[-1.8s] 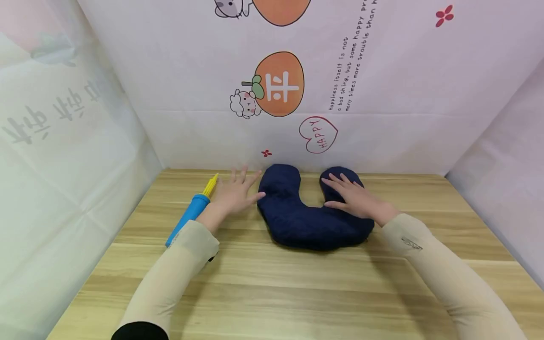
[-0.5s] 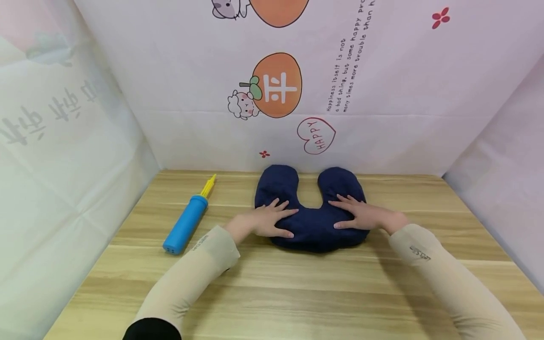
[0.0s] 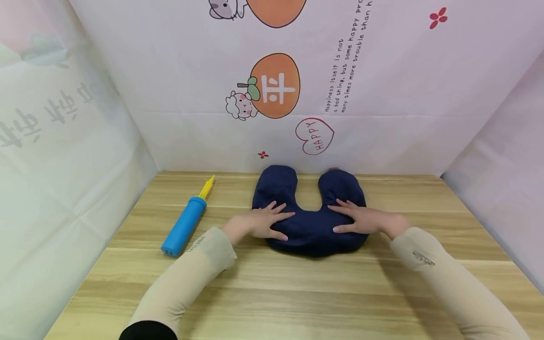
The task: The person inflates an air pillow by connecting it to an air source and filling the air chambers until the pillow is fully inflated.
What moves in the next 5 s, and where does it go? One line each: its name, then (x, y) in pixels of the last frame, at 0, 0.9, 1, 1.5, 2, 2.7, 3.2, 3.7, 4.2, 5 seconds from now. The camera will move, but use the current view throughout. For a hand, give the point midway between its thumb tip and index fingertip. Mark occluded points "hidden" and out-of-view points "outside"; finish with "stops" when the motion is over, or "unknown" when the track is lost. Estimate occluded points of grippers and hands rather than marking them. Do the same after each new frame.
navy U-shaped neck pillow: (309, 228) (306, 233) (306, 233) (307, 234) (305, 236) (296, 238) (289, 236) (285, 235) (283, 236) (273, 234)
left hand: (297, 226) (285, 228) (286, 228) (291, 236) (284, 232) (274, 221) (269, 207) (274, 214) (287, 226) (280, 225)

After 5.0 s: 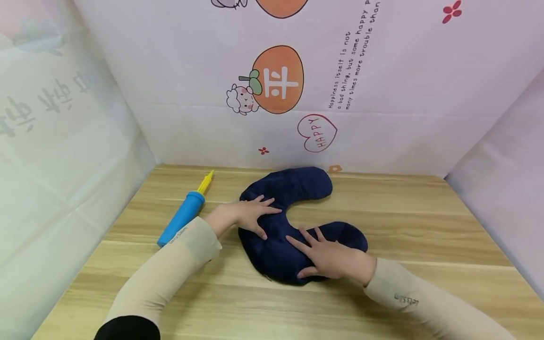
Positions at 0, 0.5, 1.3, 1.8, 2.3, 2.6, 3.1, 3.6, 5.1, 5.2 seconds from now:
navy U-shaped neck pillow: (272, 233) (270, 232) (271, 231) (274, 227) (276, 225) stops
left hand: (280, 224) (276, 222) (275, 231) (283, 221) (288, 215) (292, 217) (281, 217) (267, 239) (259, 252) (257, 250)
right hand: (298, 256) (294, 258) (299, 260) (299, 256) (298, 251) (297, 251) (291, 243) (288, 256) (289, 264) (290, 264)

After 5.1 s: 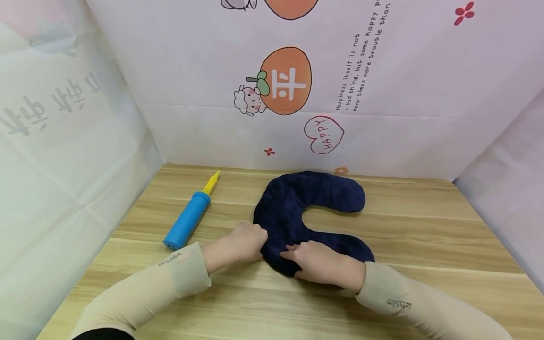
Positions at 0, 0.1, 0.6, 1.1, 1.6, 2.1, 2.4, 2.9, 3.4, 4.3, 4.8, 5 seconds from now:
left hand: (264, 253) (262, 251) (258, 251) (260, 246) (263, 243) (267, 242) (269, 242) (268, 241) (264, 236) (260, 222) (261, 214) (261, 213)
right hand: (295, 266) (295, 266) (300, 267) (309, 264) (292, 254) (282, 248) (282, 251) (283, 251) (285, 252) stops

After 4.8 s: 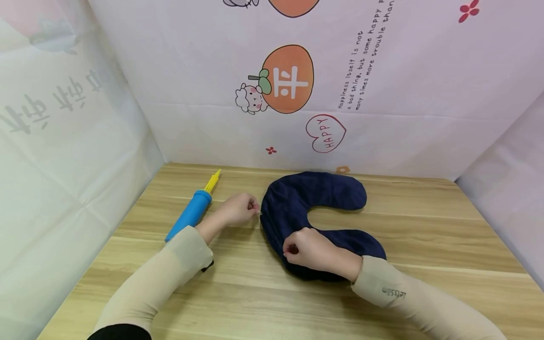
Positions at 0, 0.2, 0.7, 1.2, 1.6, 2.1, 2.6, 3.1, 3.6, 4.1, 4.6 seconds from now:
left hand: (262, 213) (263, 212) (262, 218) (261, 215) (260, 210) (261, 203) (264, 196) (266, 190) (267, 187) (268, 183) (269, 182)
right hand: (291, 256) (290, 252) (276, 224) (273, 239) stops

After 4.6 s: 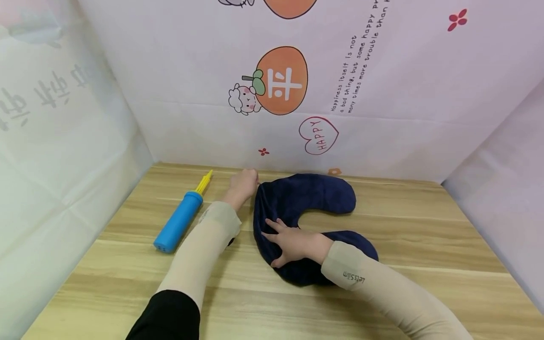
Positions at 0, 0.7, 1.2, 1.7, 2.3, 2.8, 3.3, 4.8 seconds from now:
left hand: (262, 183) (266, 181) (265, 181) (263, 184) (257, 193) (254, 204) (257, 212) (270, 222)
right hand: (271, 250) (273, 252) (273, 252) (272, 251) (272, 248) (264, 240) (272, 241) (307, 225)

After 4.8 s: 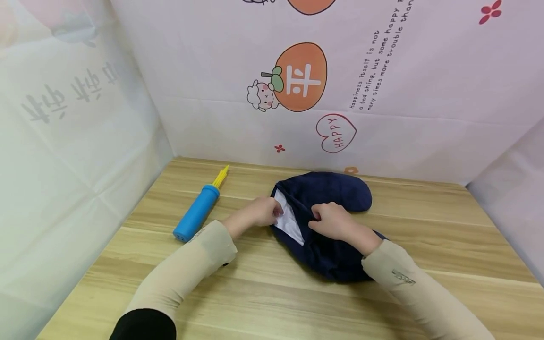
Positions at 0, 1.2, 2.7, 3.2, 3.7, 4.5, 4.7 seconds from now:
left hand: (284, 219) (291, 224) (287, 244) (285, 242) (286, 242) (277, 225) (273, 225)
right hand: (322, 223) (317, 229) (320, 241) (313, 243) (306, 244) stops

